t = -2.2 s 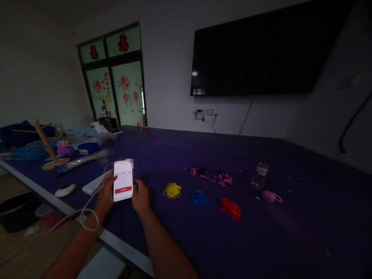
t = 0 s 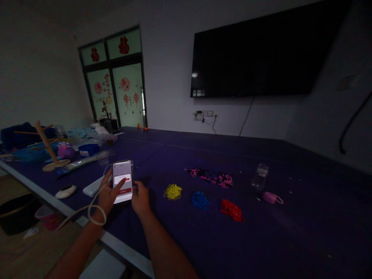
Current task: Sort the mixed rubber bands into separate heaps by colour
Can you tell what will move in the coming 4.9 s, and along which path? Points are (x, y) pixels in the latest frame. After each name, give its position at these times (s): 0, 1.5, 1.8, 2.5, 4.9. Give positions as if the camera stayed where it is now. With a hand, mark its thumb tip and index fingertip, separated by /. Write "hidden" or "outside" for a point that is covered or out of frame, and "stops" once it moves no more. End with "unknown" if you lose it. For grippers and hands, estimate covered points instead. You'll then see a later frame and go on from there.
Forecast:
left hand: (126, 179)/(117, 168) (117, 179)/(117, 171) (119, 181)/(120, 175) (118, 179)/(117, 169) (116, 177)/(120, 172)
right hand: (134, 189)/(130, 183) (129, 191)/(132, 183) (128, 192)/(132, 183) stops

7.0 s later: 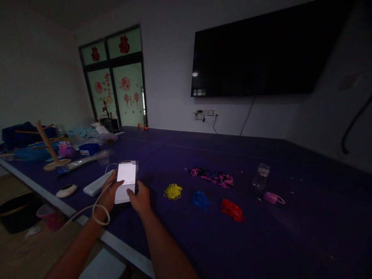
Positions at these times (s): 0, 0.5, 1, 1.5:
right hand: (127, 191)/(129, 183) (128, 190)/(141, 172) (131, 185)/(138, 171) (131, 185)/(137, 171)

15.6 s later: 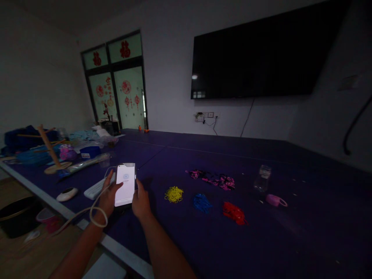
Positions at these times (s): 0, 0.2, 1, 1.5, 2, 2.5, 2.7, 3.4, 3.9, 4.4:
right hand: (135, 192)/(135, 178) (135, 192)/(136, 178) (135, 192)/(135, 179) (133, 190)/(134, 179) (132, 189)/(135, 182) (133, 189)/(135, 181) (131, 189)/(135, 182) (133, 188)/(136, 182) (130, 189)/(136, 173) (133, 188)/(140, 173)

